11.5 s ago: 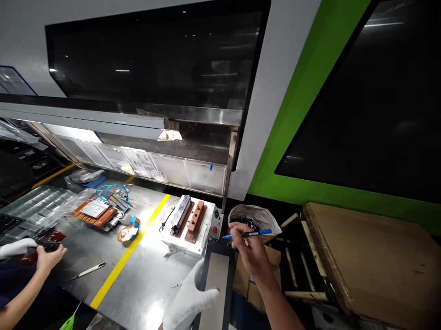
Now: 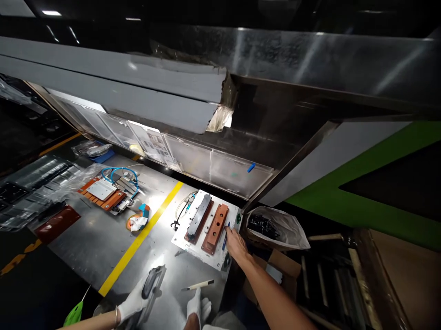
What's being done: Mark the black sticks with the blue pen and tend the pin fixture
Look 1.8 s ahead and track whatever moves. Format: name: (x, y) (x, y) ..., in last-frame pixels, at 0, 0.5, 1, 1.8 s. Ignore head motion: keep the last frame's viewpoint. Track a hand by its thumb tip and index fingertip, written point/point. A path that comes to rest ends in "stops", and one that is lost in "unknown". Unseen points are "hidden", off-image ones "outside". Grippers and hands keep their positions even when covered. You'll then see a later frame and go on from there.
right hand: (233, 239)/(226, 229) (242, 253)/(241, 254) unknown

